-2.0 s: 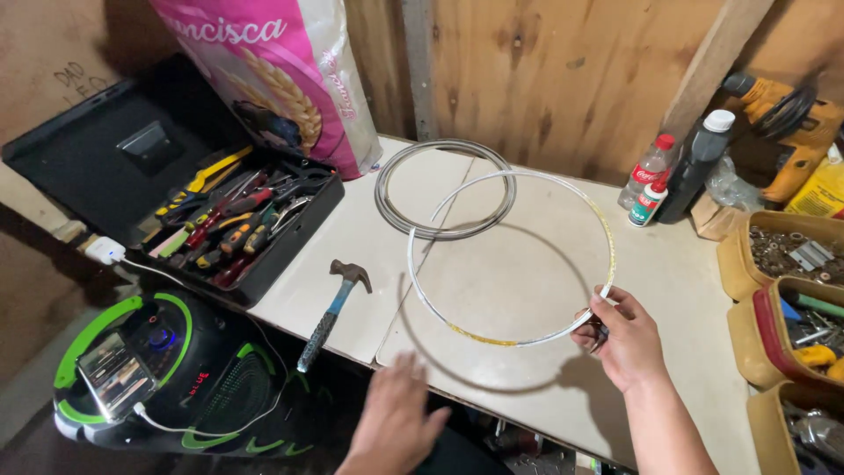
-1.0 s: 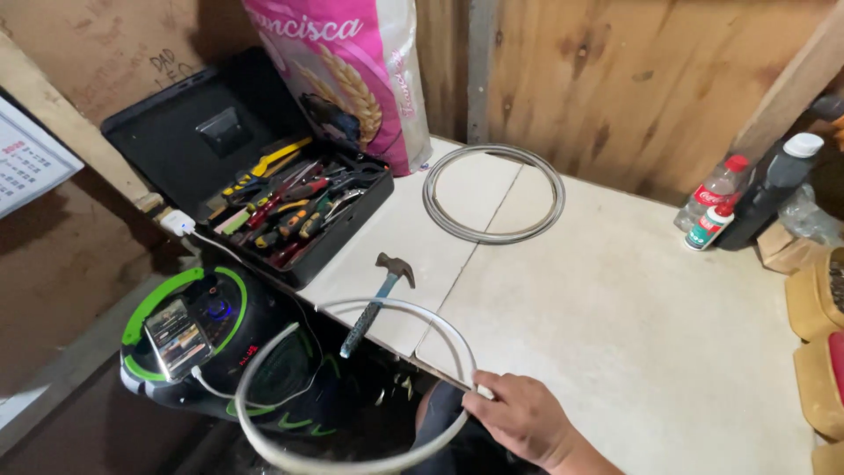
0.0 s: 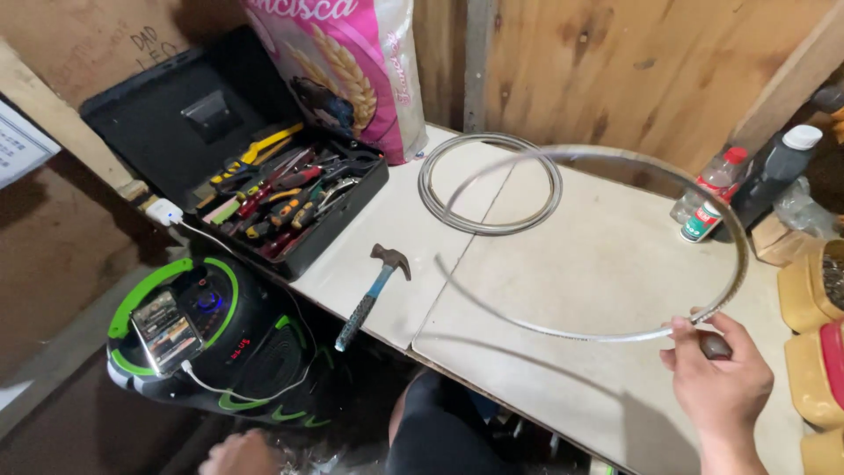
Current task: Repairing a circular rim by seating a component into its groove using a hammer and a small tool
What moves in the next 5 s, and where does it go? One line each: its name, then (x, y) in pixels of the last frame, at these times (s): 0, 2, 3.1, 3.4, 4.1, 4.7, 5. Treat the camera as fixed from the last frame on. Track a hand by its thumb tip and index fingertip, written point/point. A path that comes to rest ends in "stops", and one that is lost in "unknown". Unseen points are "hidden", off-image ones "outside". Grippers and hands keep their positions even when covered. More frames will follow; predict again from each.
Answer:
thin white split metal rim: (593, 244) (612, 313) (592, 316) (591, 315) (592, 310) (590, 286) (594, 282)
small red-handled screwdriver: (713, 346) (718, 414) (640, 361) (640, 358) (671, 371) (586, 324) (574, 321)
left hand: (285, 449)/(266, 444) (385, 405)/(372, 391) (517, 347)/(520, 339) (443, 308)/(445, 293) (538, 377)/(543, 355) (527, 325)/(525, 317) (531, 324)/(530, 313)
right hand: (681, 318)/(691, 318) (716, 395)/(722, 381) (631, 362)/(647, 337) (636, 362)/(644, 337) (661, 379)/(679, 358) (572, 335)/(586, 316) (566, 330)/(571, 320)

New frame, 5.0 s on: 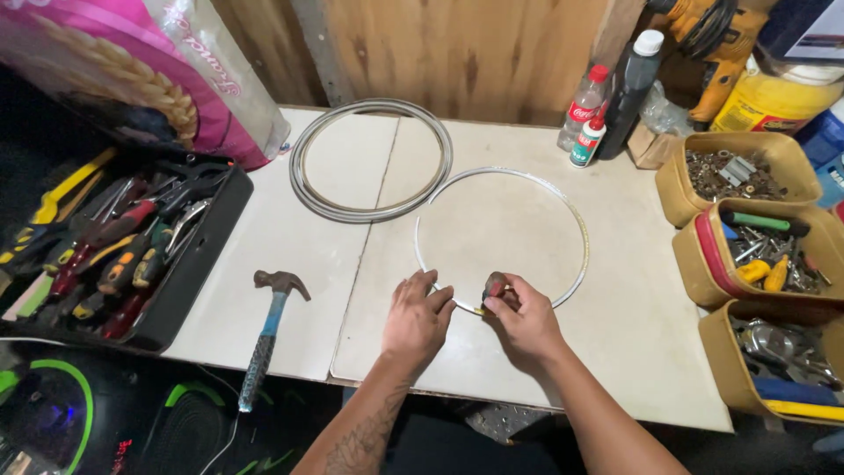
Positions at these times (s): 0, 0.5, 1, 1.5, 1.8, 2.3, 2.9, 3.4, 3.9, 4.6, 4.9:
blue-handled claw hammer: (268, 335) (268, 335) (282, 311) (405, 312) (433, 313) (439, 318) (459, 310) stops
left hand: (454, 303)/(451, 290) (317, 329)/(289, 302) (288, 333)/(281, 313) (408, 335)/(398, 301) (436, 335)/(428, 299) (441, 341)/(434, 306) (453, 347)/(455, 306) (453, 339)/(449, 296) (452, 344)/(449, 302) stops

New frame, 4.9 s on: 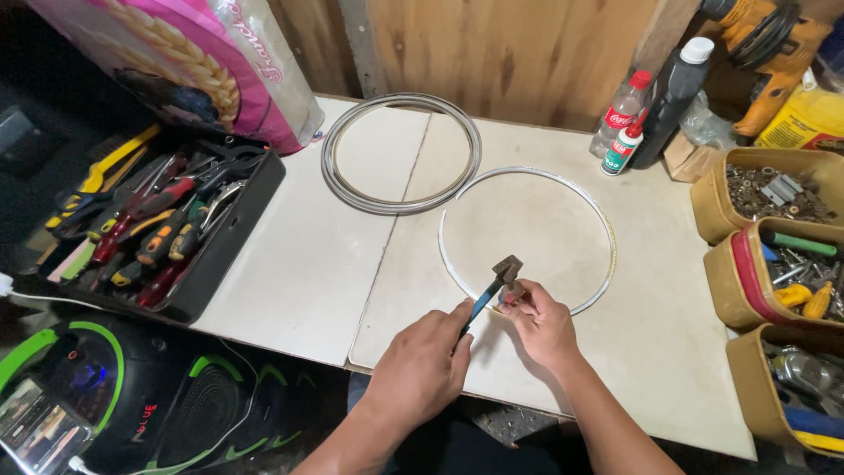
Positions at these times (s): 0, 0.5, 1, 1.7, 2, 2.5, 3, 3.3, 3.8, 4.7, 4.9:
blue-handled claw hammer: (476, 309) (475, 309) (474, 309) (482, 314) (487, 309) (470, 304) (462, 317) (456, 317) (447, 326) (443, 320) (443, 320)
small red-handled screwdriver: (510, 294) (509, 294) (510, 294) (510, 299) (511, 299) (509, 298) (513, 297) (537, 293) (518, 284) (513, 284) (511, 284)
left hand: (468, 341)/(469, 301) (467, 342)/(469, 302) (467, 341)/(468, 302) (471, 351)/(475, 309) (475, 351)/(478, 309) (464, 338)/(465, 296) (455, 345)/(455, 312) (451, 343)/(451, 311) (445, 346)/(443, 315) stops
right hand: (504, 308)/(510, 289) (502, 308)/(510, 290) (502, 307)/(509, 291) (499, 309)/(507, 298) (499, 309)/(508, 303) (504, 311)/(510, 293) (505, 308)/(514, 290) (527, 300)/(537, 289) (512, 296)/(516, 280) stops

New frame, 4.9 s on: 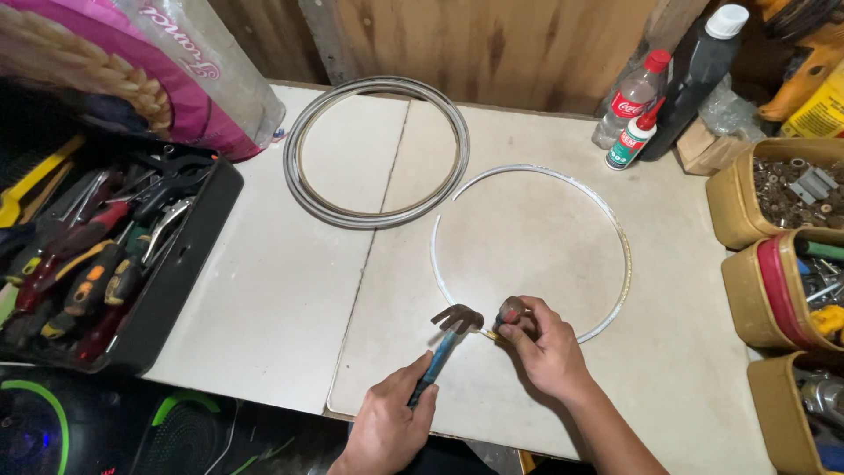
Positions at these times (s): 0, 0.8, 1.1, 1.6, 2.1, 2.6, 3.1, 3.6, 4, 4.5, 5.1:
blue-handled claw hammer: (434, 364) (436, 366) (436, 368) (444, 344) (457, 351) (466, 354) (477, 359) stops
left hand: (435, 390)/(429, 353) (434, 391)/(430, 355) (434, 393)/(432, 355) (443, 375)/(438, 333) (455, 383)/(453, 340) (457, 392)/(458, 346) (467, 405)/(470, 354) stops
right hand: (505, 328)/(508, 309) (503, 329)/(506, 310) (499, 330)/(500, 317) (501, 331)/(503, 321) (497, 332)/(501, 322) (493, 337)/(499, 319) (497, 335)/(505, 331) (496, 336)/(504, 331) (495, 337)/(502, 332) (494, 339)/(501, 329) (499, 336)/(504, 318)

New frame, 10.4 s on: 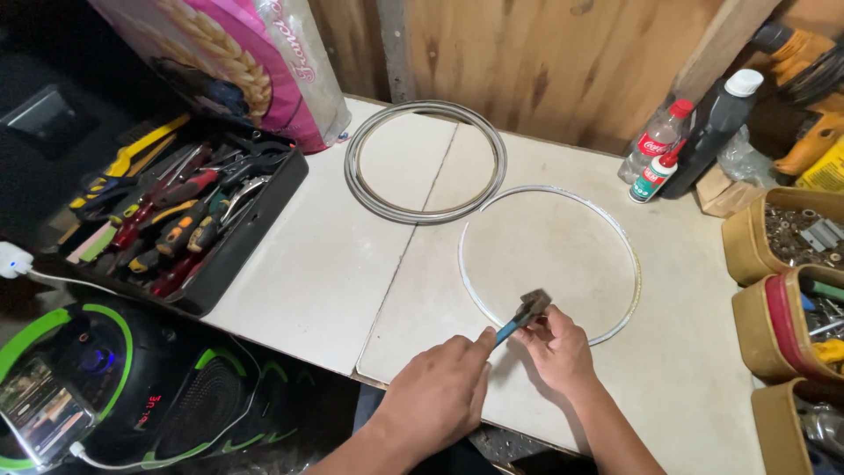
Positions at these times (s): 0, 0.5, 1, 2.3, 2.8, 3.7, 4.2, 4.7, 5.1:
blue-handled claw hammer: (500, 336) (493, 321) (480, 329) (478, 342) (453, 337) (454, 336) (490, 326) (500, 317) (496, 315)
left hand: (485, 372)/(494, 329) (484, 360)/(484, 314) (468, 364)/(469, 320) (465, 369)/(471, 334) (446, 364)/(446, 330) (447, 361)/(447, 329) (478, 357)/(484, 315) (485, 351)/(493, 306) (484, 348)/(489, 306)
right hand: (518, 330)/(523, 314) (525, 324)/(528, 315) (522, 326)/(528, 317) (536, 315)/(542, 307) (519, 325)/(522, 313) stops

